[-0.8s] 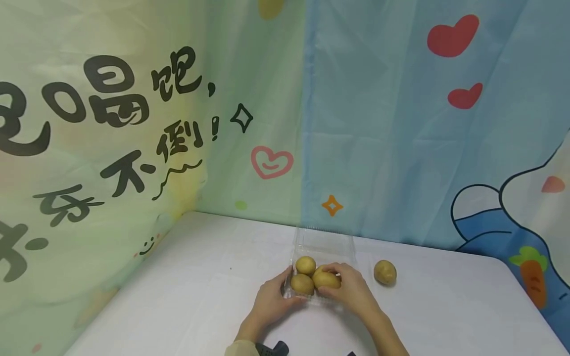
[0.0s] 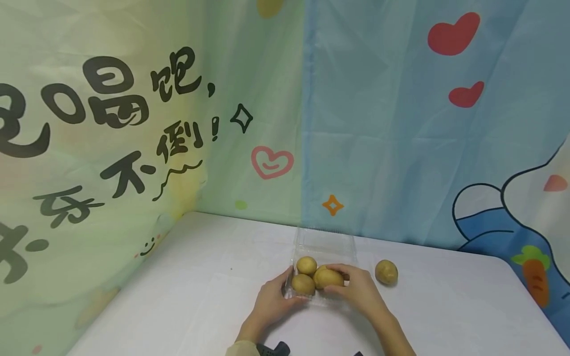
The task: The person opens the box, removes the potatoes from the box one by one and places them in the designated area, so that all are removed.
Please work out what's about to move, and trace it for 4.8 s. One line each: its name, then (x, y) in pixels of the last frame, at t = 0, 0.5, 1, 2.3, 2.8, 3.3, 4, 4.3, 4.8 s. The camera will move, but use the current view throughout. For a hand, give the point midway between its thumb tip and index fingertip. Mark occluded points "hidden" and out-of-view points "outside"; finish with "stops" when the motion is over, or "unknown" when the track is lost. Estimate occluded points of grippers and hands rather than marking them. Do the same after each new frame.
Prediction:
long oval yellow potato: (331, 279) (333, 276) (344, 272) (392, 267) (410, 267) (415, 267) (417, 274) stops
right hand: (331, 274) (337, 271) (347, 267) (394, 262) (411, 262) (416, 261) (421, 268) stops

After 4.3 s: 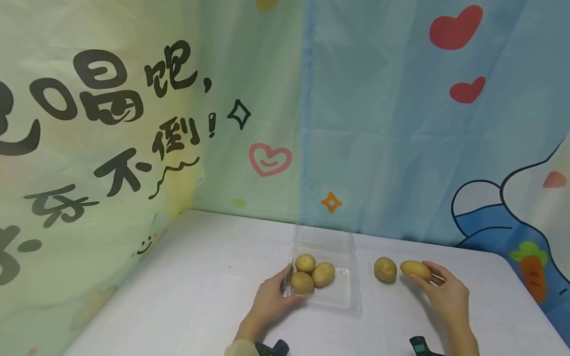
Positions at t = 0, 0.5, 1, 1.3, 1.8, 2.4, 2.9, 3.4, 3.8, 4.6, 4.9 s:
long oval yellow potato: (416, 270) (414, 271) (412, 272) (413, 271) (410, 271) (409, 272) (409, 274) (407, 274) stops

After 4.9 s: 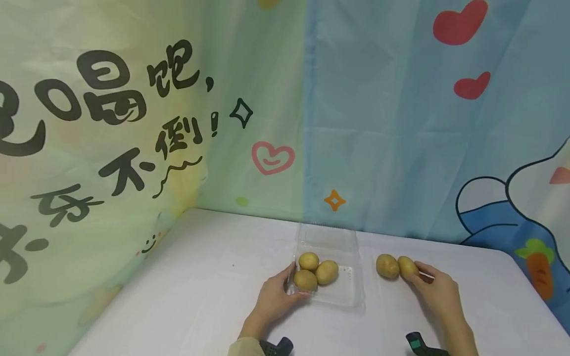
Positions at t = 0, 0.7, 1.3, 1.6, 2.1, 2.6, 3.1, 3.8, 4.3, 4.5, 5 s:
right hand: (414, 265) (415, 265) (419, 261) (417, 258) (406, 249) (394, 248) (384, 248) (366, 250) (355, 254) (350, 257) (342, 260)

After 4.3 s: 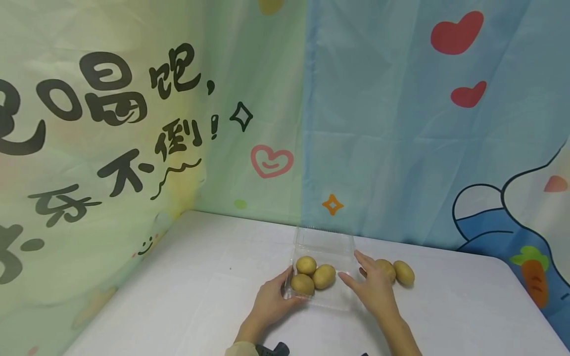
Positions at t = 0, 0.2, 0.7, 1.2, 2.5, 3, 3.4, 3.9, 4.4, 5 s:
right hand: (352, 259) (348, 261) (340, 264) (333, 266) (327, 272) stops

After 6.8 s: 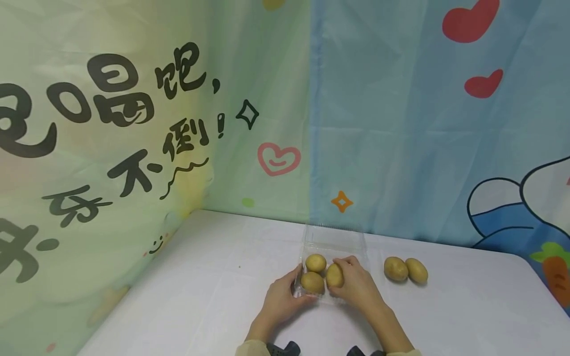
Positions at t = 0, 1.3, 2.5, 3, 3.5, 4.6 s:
plump yellow potato: (335, 277) (338, 271) (340, 264) (343, 264) (351, 267) (366, 271)
right hand: (338, 271) (339, 268) (341, 261) (347, 260) (355, 262) (369, 268)

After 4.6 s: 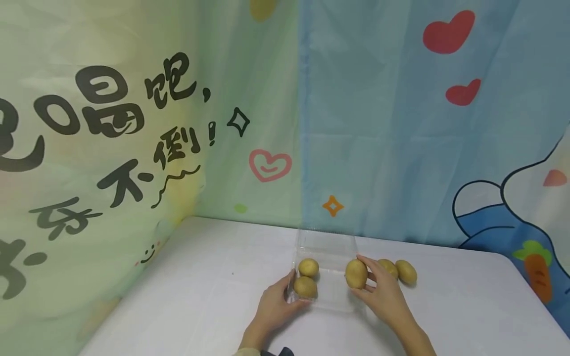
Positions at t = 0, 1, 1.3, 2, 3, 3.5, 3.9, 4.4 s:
plump yellow potato: (356, 274) (364, 276) (371, 274) (396, 269) (419, 267) (424, 268) (427, 268) (432, 269)
right hand: (359, 270) (366, 272) (373, 271) (397, 266) (419, 264) (425, 264) (430, 265) (436, 265)

